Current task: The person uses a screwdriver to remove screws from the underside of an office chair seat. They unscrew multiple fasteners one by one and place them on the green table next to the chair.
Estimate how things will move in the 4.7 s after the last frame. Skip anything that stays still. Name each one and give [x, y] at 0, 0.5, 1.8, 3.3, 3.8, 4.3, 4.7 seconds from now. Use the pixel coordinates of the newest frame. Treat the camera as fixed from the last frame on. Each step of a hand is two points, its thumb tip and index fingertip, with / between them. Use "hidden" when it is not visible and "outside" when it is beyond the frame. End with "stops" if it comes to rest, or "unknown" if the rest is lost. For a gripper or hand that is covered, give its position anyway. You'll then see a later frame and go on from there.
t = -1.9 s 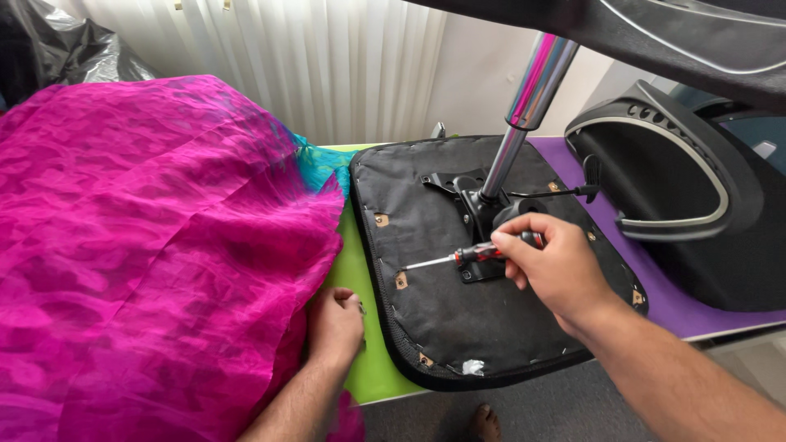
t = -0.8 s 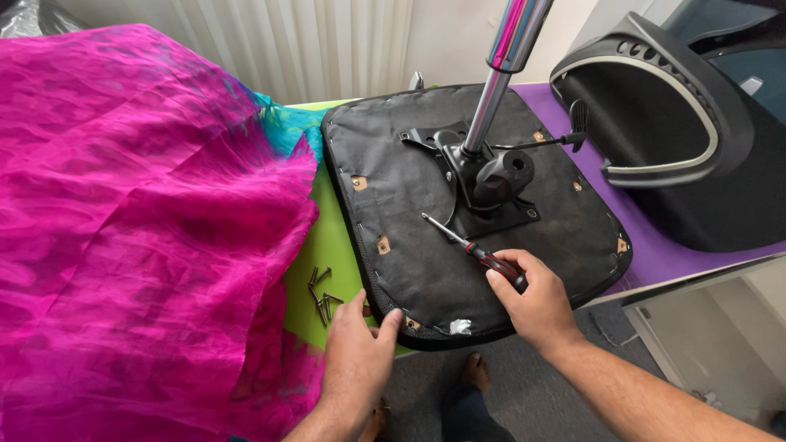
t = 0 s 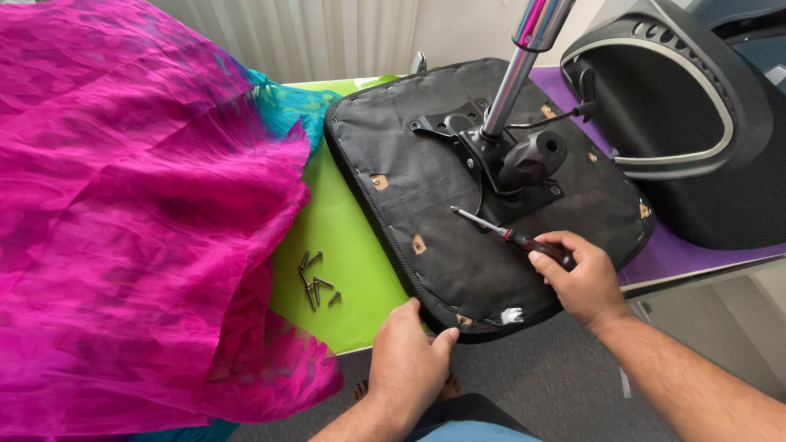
red and black screwdriver: [516, 237] [528, 229] [537, 261] [485, 210] [440, 194] [440, 191] [422, 166]
black office chair seat with chrome column and base: [485, 196] [504, 181] [489, 199] [490, 208] stops
left hand: [453, 333]/[415, 305] [430, 310]/[426, 296] [426, 233]/[387, 166] [337, 238]/[372, 162] [332, 230]/[372, 169] [335, 238]/[372, 167] [340, 238]/[372, 167]
right hand: [532, 257]/[532, 247] [544, 247]/[545, 240] [553, 280]/[558, 267] [502, 213]/[499, 205] [452, 191]/[452, 188] [457, 191]/[454, 184] [436, 167]/[438, 150]

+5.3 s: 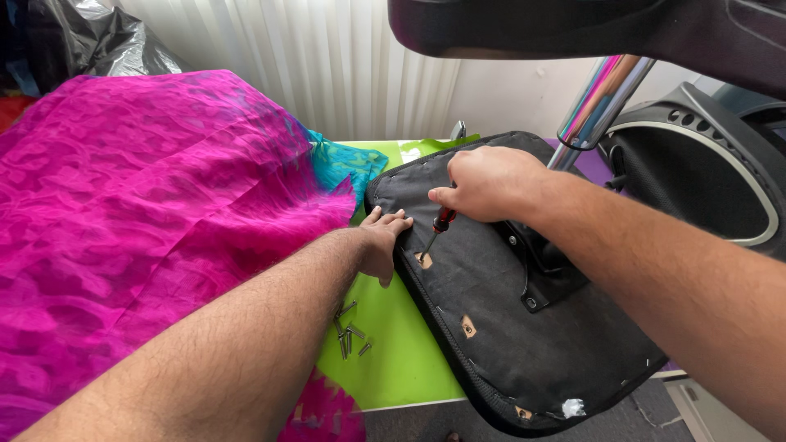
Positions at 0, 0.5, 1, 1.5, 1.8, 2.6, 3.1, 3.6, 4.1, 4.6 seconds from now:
left hand: [383, 287]/[411, 220] [381, 285]/[411, 219] [399, 293]/[407, 217] [444, 298]/[388, 219] [444, 300]/[387, 222] [444, 291]/[374, 221] [428, 311]/[419, 325] [435, 322]/[422, 298] [448, 281]/[396, 235] [432, 273]/[397, 233]
right hand: [437, 199]/[470, 200] [438, 213]/[448, 197] [439, 203]/[454, 200] [435, 214]/[438, 189] [441, 202]/[462, 199] [442, 217]/[455, 207] [435, 216]/[444, 206] [448, 216]/[448, 204] [443, 205]/[461, 205] [444, 209]/[455, 201]

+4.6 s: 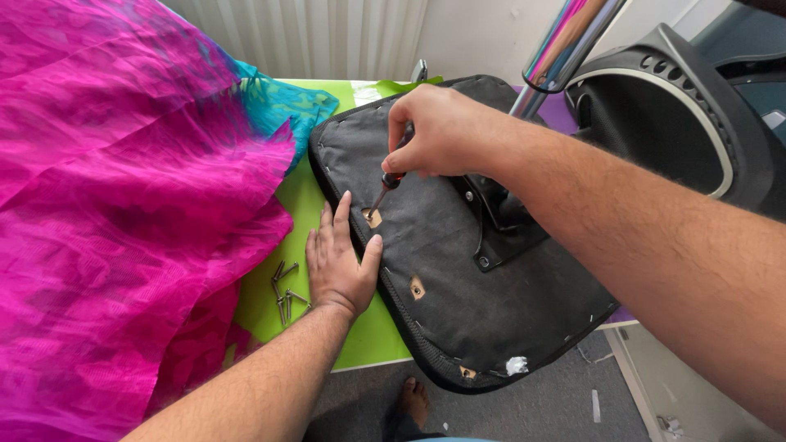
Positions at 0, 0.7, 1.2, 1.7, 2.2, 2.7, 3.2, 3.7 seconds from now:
red and black screwdriver: [392, 179] [388, 176] [399, 166] [397, 165] [393, 156] [388, 152] stops
right hand: [390, 168]/[405, 158] [386, 163]/[394, 160] [397, 143]/[420, 136] [397, 130]/[411, 118] [404, 136]/[411, 104] [396, 109]/[399, 85] [399, 111]/[399, 90] [397, 107]/[391, 94]

